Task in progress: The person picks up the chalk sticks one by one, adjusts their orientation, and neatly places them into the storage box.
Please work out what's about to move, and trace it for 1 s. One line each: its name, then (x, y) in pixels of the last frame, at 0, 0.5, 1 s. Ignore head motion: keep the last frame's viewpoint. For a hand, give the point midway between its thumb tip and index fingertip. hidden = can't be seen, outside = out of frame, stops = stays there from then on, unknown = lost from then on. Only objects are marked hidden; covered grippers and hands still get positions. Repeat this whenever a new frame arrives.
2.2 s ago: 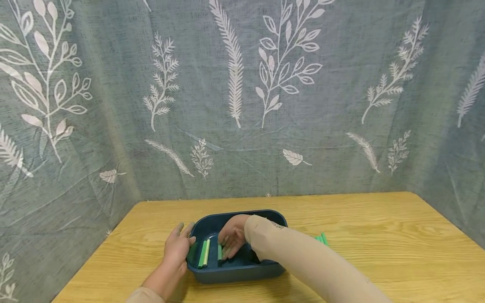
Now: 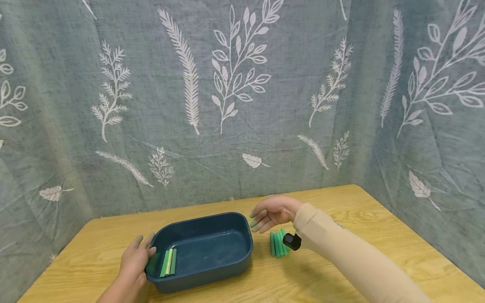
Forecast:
right hand: (242, 213) (254, 211) (266, 211)

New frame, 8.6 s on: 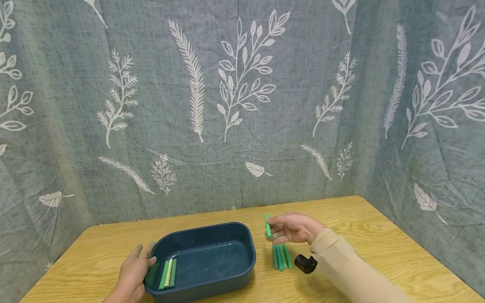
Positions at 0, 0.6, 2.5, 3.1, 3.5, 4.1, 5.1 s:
green chalk stick: (268, 227) (263, 224) (226, 224) (203, 226) (195, 239) (185, 264) (177, 272)
right hand: (257, 222) (252, 220) (217, 218) (195, 223) (186, 235) (177, 259) (190, 236)

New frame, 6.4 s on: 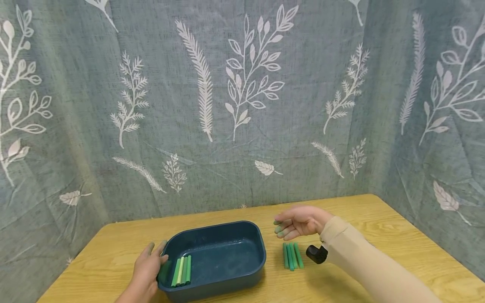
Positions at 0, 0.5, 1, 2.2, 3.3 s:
right hand: (263, 220) (279, 223) (289, 232) (287, 247) (287, 248)

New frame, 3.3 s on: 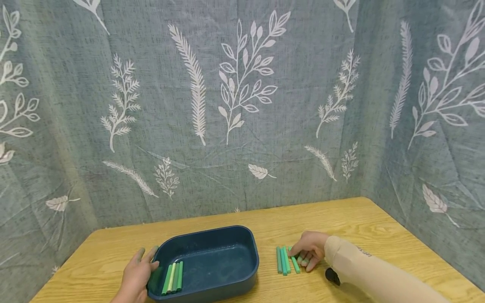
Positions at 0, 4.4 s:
light green chalk stick: (295, 262) (272, 229)
right hand: (280, 252) (266, 225)

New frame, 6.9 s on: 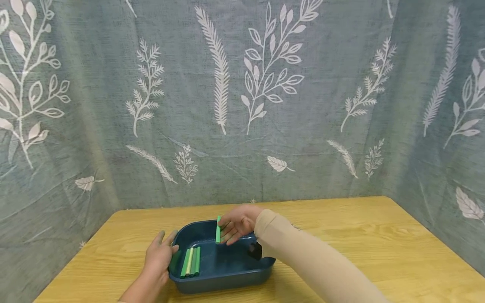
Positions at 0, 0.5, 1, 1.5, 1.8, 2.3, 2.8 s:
light green chalk stick: (218, 230) (209, 250) (204, 257) (201, 261) stops
right hand: (209, 225) (202, 244) (196, 251) (195, 253) (199, 252) (197, 246) (224, 224)

